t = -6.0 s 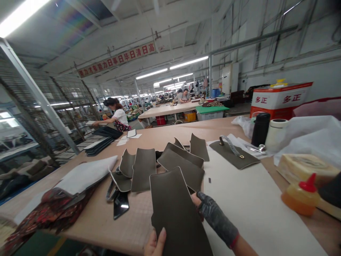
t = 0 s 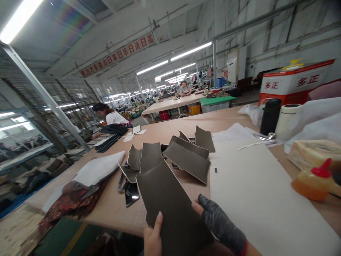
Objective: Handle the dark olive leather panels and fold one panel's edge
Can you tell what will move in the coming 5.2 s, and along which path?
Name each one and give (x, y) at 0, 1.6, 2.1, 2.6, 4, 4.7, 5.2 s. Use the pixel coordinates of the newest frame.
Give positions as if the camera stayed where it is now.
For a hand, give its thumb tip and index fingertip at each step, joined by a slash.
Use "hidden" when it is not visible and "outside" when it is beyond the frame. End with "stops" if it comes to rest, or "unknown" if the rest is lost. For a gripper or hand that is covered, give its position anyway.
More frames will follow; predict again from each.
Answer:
dark olive leather panel: (204, 139) (204, 139) (205, 141) (204, 173) (181, 210) (180, 213) (177, 217)
right hand: (192, 205)/(192, 211) (212, 151)/(213, 152) (197, 133)/(195, 132) (203, 145)/(202, 142) (202, 218)/(198, 215) (193, 203)/(197, 208) (189, 198)/(192, 204)

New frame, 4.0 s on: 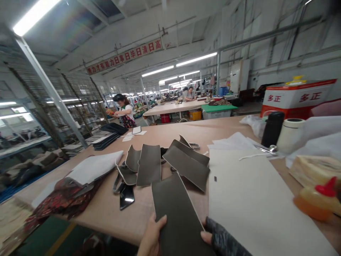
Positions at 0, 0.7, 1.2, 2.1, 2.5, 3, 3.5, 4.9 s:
dark olive leather panel: (178, 219) (178, 222) (175, 225) (174, 225) (174, 226) (171, 225) (173, 223) (175, 223)
left hand: (168, 214)/(164, 207) (170, 204)/(167, 193) (185, 211)/(183, 214) (186, 216)/(184, 215) (187, 216)/(183, 216) (182, 215)/(182, 221) (182, 210)/(182, 217) (185, 210)/(186, 218)
right hand: (202, 229)/(198, 226) (192, 212)/(196, 218) (189, 206)/(191, 213) (188, 209)/(191, 214) (188, 210)/(190, 214) (188, 209)/(190, 214) (187, 204)/(191, 211) (188, 206)/(189, 212)

